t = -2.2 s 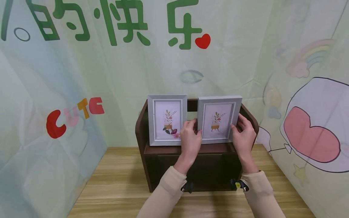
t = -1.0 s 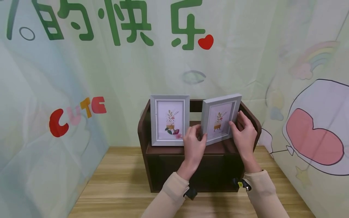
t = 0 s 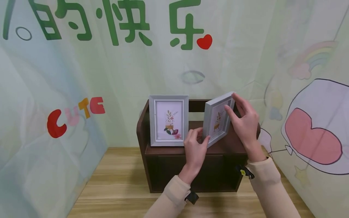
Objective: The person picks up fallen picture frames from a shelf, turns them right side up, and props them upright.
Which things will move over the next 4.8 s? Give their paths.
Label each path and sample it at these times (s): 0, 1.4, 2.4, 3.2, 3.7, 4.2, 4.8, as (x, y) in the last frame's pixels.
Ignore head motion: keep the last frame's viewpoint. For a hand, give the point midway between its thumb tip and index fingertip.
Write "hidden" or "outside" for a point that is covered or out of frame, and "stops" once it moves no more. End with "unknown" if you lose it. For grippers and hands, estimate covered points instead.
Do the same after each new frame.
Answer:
left hand: (201, 133) (206, 135) (211, 138) (207, 142) (207, 142) (206, 141) (203, 140)
right hand: (222, 102) (210, 106) stops

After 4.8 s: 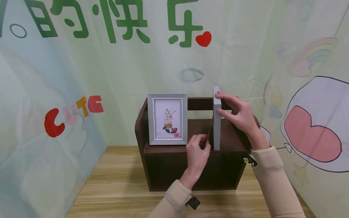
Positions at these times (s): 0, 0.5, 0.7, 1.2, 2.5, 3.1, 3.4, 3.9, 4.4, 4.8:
gray picture frame with potted plant print: (217, 118) (216, 118) (215, 118) (213, 118) stops
left hand: (202, 138) (199, 137) (197, 137) (192, 135) (188, 135) (187, 135) (187, 135) (188, 134) (200, 132) (205, 130)
right hand: (211, 105) (208, 104) (207, 104) (204, 105) (198, 106) (198, 106) unknown

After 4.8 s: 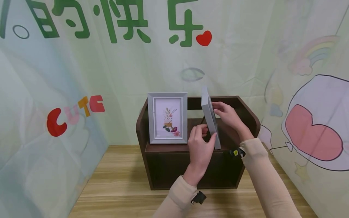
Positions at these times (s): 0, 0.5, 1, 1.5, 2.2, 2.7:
gray picture frame with potted plant print: (210, 118) (210, 118) (210, 116) (213, 115) (216, 114) (219, 114)
left hand: (205, 129) (203, 128) (196, 124) (193, 121) (194, 118) (196, 118)
right hand: (205, 107) (208, 107) (214, 108) (220, 111) (225, 115) (228, 119)

